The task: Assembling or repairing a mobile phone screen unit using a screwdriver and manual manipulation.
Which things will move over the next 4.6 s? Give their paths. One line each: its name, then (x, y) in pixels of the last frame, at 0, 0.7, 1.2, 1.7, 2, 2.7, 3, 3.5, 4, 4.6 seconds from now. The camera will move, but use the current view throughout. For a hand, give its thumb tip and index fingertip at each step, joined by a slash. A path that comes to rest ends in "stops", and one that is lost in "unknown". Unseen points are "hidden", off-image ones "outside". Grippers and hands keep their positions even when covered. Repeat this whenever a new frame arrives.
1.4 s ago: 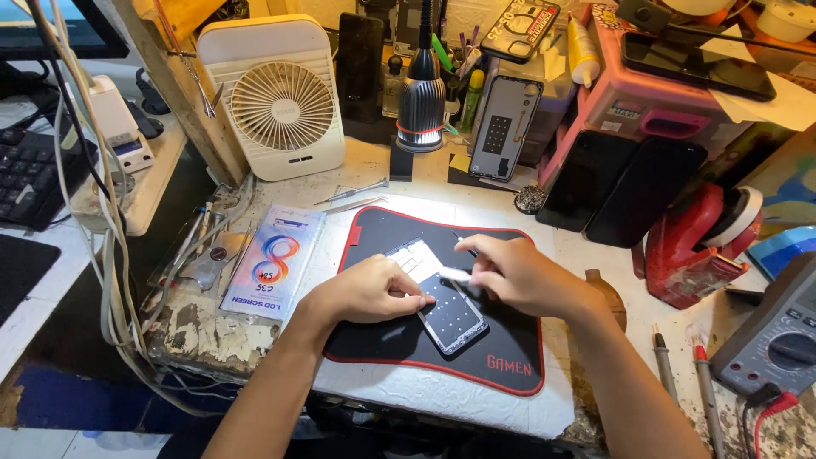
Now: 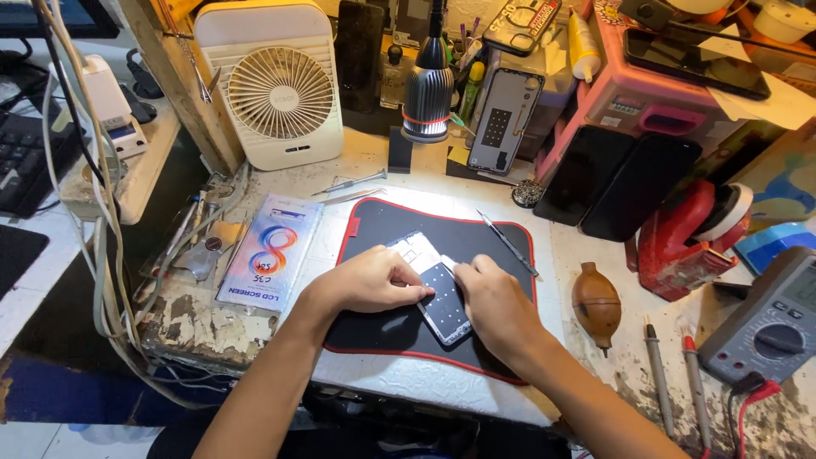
phone chassis frame: (432, 289) (430, 288) (433, 288) (434, 289) (436, 290) (435, 289) (437, 288) (433, 271) (436, 231) (406, 230)
white plastic cleaning brush: (451, 265) (455, 279) (462, 288) (457, 267) (444, 224) (484, 206) (506, 217) (543, 236) stops
thin metal precision knife: (509, 244) (509, 244) (509, 244) (509, 244) (509, 244) (509, 244) (509, 244) (509, 244) (509, 244) (464, 220)
left hand: (419, 292)/(423, 304) (417, 292)/(420, 303) (416, 291)/(420, 302) (414, 292)/(416, 303) (418, 292)/(422, 304) (417, 291)/(420, 303) (415, 278)/(423, 283) (362, 210)/(364, 224) (436, 219)/(444, 217) (401, 176)/(434, 170)
right hand: (469, 286)/(459, 285) (478, 304)/(465, 301) (487, 306)/(479, 314) (452, 268)/(441, 270) (457, 233)/(451, 236) (493, 211)/(486, 201) (502, 220)/(504, 217) (413, 280)/(441, 233) (443, 234)/(466, 224) (471, 228)/(463, 222)

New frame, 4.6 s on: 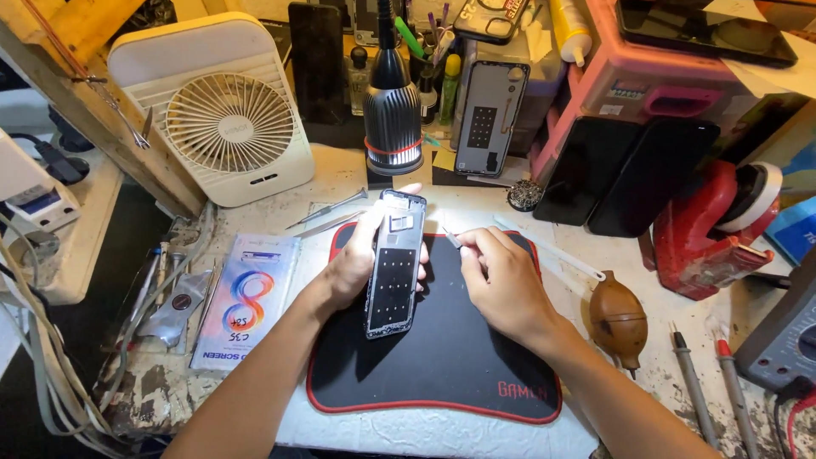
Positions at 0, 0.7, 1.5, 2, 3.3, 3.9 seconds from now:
thin metal precision knife: (459, 244) (433, 270) (428, 277) (420, 282) (422, 278) (415, 285)
left hand: (381, 205)/(419, 190) (407, 222)/(431, 252) (410, 227)/(424, 261) (417, 225)/(428, 257) (416, 223)/(423, 258) (420, 224)/(427, 252)
right hand: (468, 252)/(459, 244) (447, 267)/(431, 264) (437, 276)/(417, 269) (429, 279)/(414, 273) (431, 277)/(415, 270) (425, 284)/(409, 277)

